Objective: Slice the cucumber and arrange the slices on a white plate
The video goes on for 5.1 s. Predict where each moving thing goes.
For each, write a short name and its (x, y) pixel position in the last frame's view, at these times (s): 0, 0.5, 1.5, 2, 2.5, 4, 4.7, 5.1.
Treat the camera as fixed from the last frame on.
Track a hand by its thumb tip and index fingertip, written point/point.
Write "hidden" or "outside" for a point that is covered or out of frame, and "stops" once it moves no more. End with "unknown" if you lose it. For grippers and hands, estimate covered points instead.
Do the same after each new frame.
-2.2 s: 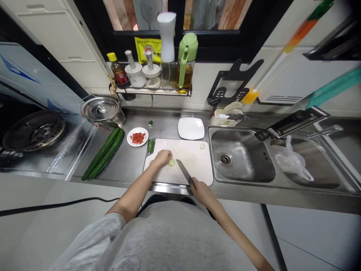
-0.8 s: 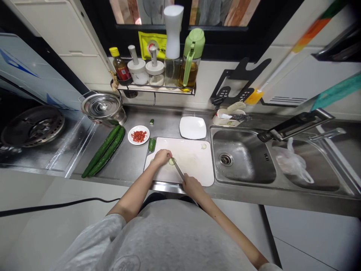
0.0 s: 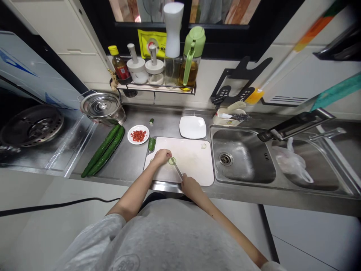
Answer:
black-handled kitchen knife: (179, 172) (179, 172) (198, 174) (211, 170) (209, 166) stops
thin cucumber slice: (172, 161) (172, 161) (173, 161) (173, 162) (174, 162) (155, 161) hidden hidden
left hand: (168, 156)/(171, 156) (169, 156)/(171, 156) (171, 158)/(171, 157) (171, 158)/(171, 157) (172, 159)/(172, 157) (153, 159)/(155, 157) (158, 151)/(159, 150) (180, 133)/(177, 128)
right hand: (185, 182)/(183, 180) (186, 184)/(184, 182) (199, 180)/(199, 181) (210, 169)/(209, 172) (208, 169)/(213, 169) (158, 157)/(156, 158) (171, 148)/(170, 147) (208, 132)/(209, 131)

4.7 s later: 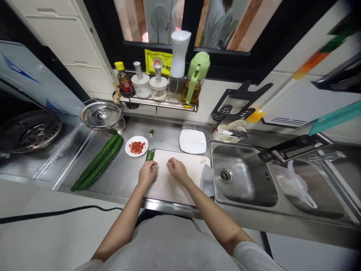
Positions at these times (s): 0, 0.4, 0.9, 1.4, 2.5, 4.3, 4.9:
square white plate: (193, 141) (193, 141) (194, 142) (191, 140) (179, 176) (179, 179) (179, 179)
left hand: (156, 166)/(157, 165) (180, 147)/(177, 142) (182, 146)/(181, 143) (177, 147)/(176, 143) (161, 178)/(161, 174) (153, 175)/(153, 170) (153, 175)/(153, 170)
right hand: (169, 163)/(169, 162) (208, 148)/(208, 147) (208, 148)/(206, 146) (207, 146)/(206, 143) (197, 184)/(196, 181) unknown

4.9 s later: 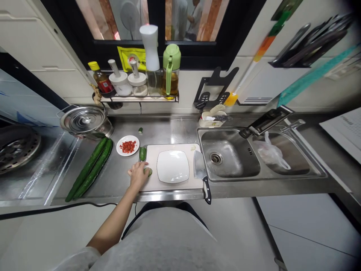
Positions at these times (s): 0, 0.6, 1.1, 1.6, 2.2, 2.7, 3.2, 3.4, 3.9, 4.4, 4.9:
thin cucumber slice: (148, 172) (148, 174) (164, 168) (169, 164) (166, 160) (171, 154) stops
left hand: (148, 168)/(148, 164) (150, 170)/(149, 170) (165, 163)/(164, 161) (166, 160)/(167, 164) (168, 161)/(165, 159) (173, 156)/(169, 152) (171, 155)/(169, 151) (170, 155)/(169, 151) (169, 156)/(170, 155) (169, 156)/(169, 156) (166, 160)/(166, 159)

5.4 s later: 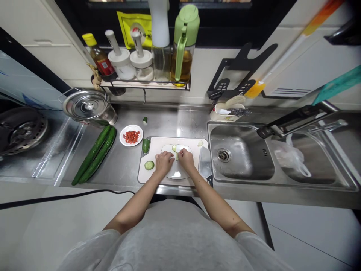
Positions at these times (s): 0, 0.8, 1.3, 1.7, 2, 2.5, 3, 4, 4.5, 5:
thin cucumber slice: (149, 165) (149, 165) (149, 165) (149, 165) (155, 166) (161, 161) (162, 163) (164, 160) (167, 159) (174, 150)
left hand: (174, 158)/(173, 156) (148, 166)/(146, 162) (150, 167)/(146, 160) (148, 167)/(148, 164) (154, 165)/(153, 161) (155, 157)/(161, 168) (162, 164)/(161, 163) (166, 163)/(163, 158) (170, 160)/(166, 153) (173, 153)/(173, 147)
right hand: (180, 153)/(179, 154) (183, 159)/(182, 157) (181, 158)/(181, 156) (178, 159)/(176, 158) (161, 165)/(159, 161) (165, 162)/(164, 162) (166, 165)/(166, 166) (167, 163)/(168, 164) (170, 160)/(171, 161) (177, 151)/(176, 150)

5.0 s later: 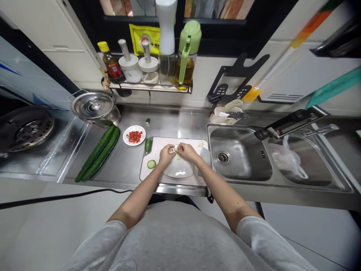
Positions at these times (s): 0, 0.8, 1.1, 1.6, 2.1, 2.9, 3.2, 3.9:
left hand: (175, 152)/(175, 147) (175, 152)/(176, 150) (175, 152)/(177, 150) (176, 151)/(178, 151) (176, 151)/(178, 151) (177, 151)/(178, 150) (162, 151)/(162, 148) (151, 167)/(148, 161)
right hand: (179, 151)/(178, 149) (180, 149)/(179, 149) (180, 149)/(180, 148) (182, 155)/(181, 156) (181, 155)/(181, 156) (180, 158)/(180, 155) (195, 154)/(194, 154) (203, 164)/(202, 162)

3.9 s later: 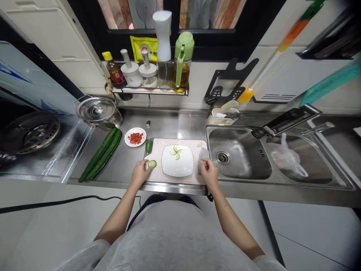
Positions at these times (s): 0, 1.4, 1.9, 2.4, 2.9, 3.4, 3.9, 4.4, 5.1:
thin cucumber slice: (152, 163) (168, 160) (170, 161) (170, 159) (173, 162) (185, 161) (186, 159) (187, 163) (187, 165)
left hand: (152, 166)/(149, 161) (168, 161)/(166, 160) (170, 159)/(165, 158) (171, 160)/(164, 155) (176, 163)/(169, 157) (187, 162)/(183, 156) (186, 161)/(186, 155) (185, 160)/(185, 161) (185, 160)/(187, 161)
right hand: (202, 162)/(201, 161) (170, 160)/(168, 161) (172, 162)/(170, 163) (172, 162)/(172, 164) (176, 165)/(176, 167) (188, 163)/(187, 164) (189, 162)/(188, 163) (191, 168)/(189, 164) (189, 168)/(188, 164)

